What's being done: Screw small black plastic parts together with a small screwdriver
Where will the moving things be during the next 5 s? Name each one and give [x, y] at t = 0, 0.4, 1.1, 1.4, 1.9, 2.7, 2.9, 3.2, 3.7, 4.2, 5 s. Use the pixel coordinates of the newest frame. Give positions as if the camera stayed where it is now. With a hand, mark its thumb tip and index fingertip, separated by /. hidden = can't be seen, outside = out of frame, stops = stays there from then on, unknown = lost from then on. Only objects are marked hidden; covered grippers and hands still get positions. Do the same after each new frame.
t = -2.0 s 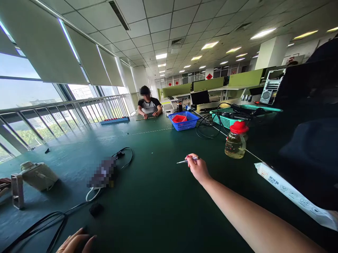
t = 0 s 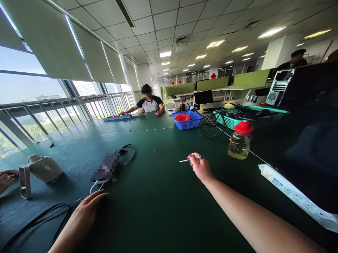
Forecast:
left hand: [97, 202]/[107, 193] [95, 201]/[105, 191] [101, 201]/[106, 189] [100, 200]/[105, 188] [100, 200]/[105, 190] [100, 200]/[103, 188] [98, 200]/[101, 188] [102, 200]/[102, 188] [101, 201]/[106, 189] [101, 200]/[104, 188] [104, 202]/[102, 189]

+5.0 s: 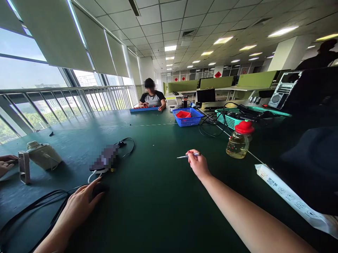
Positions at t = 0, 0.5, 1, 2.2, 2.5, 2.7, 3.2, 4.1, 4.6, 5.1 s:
small silver screwdriver: [189, 155] [188, 155] [190, 155] [178, 179] [178, 176] [178, 174] [178, 172] [178, 170] [177, 175] [181, 168]
rounded black plastic part: [101, 189] [115, 183] [177, 159] [170, 161] stops
left hand: [102, 191]/[100, 178] [116, 187]/[117, 177] [177, 162]/[178, 160] [172, 165]/[171, 158] stops
right hand: [187, 150]/[186, 156] [188, 150]/[186, 155] [186, 151]/[186, 156] [169, 177]/[175, 180] [171, 174]/[175, 177] [171, 172]/[177, 178] [171, 170]/[176, 175] [172, 167]/[175, 172] [171, 171]/[175, 175] [174, 163]/[177, 170]

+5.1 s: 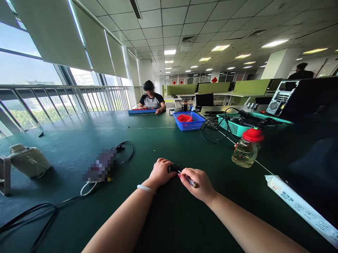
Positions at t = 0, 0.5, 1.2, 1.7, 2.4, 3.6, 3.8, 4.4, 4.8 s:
small silver screwdriver: [188, 179] [187, 182] [188, 182] [188, 181] [188, 178] [192, 174] [192, 171] [195, 164] [196, 163]
tiny black plastic clip: hidden hidden hidden hidden hidden [178, 163] [179, 161] [184, 154] [184, 154]
right hand: [181, 174]/[184, 181] [180, 177]/[183, 182] [180, 177]/[183, 182] [181, 176]/[183, 182] [182, 173]/[185, 181] [186, 169]/[186, 176] [185, 166]/[187, 172] [192, 159]/[190, 163] [193, 159]/[192, 163]

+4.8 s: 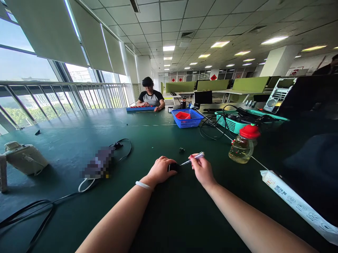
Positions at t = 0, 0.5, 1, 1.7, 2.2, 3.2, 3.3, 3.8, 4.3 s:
small silver screwdriver: [193, 159] [187, 166] [182, 175] [183, 174] [184, 165] [200, 153] [199, 152] [192, 153] [191, 155]
left hand: [176, 173]/[177, 164] [177, 173]/[177, 164] [179, 173]/[178, 167] [179, 173]/[178, 167] [180, 177]/[178, 166] [171, 161]/[174, 155] [169, 162]/[172, 159] [177, 166]/[179, 162] [173, 169]/[177, 168]
right hand: [190, 155]/[189, 159] [185, 166]/[182, 170] [179, 173]/[178, 177] [179, 173]/[178, 177] [182, 163]/[180, 168] [198, 151]/[199, 152] [197, 151]/[198, 152] [193, 153]/[191, 152] [192, 154]/[189, 153]

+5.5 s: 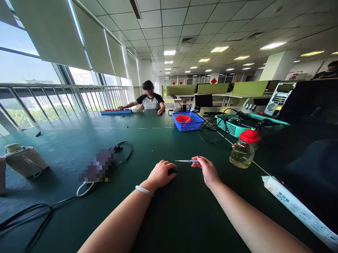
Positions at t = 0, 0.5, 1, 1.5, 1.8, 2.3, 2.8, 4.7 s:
rounded black plastic part: [172, 171] [172, 170] [170, 170] [134, 212] [112, 212] [73, 213] [72, 221] hidden
left hand: [176, 175]/[176, 169] [175, 175]/[174, 169] [173, 171]/[173, 166] [134, 214]/[143, 200] [91, 215]/[99, 200] [80, 210]/[80, 201] [58, 222]/[57, 220] [68, 219]/[81, 202]

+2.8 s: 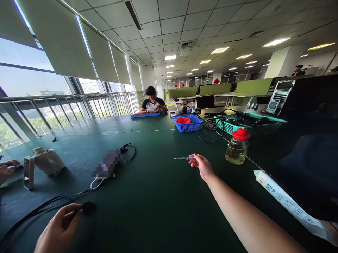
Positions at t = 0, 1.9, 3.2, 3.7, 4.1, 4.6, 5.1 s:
rounded black plastic part: [89, 208] hidden hidden [99, 202] stops
left hand: [79, 208]/[77, 207] [85, 206]/[95, 194] [94, 204]/[101, 193] [84, 213]/[85, 205] [71, 223]/[74, 214] unknown

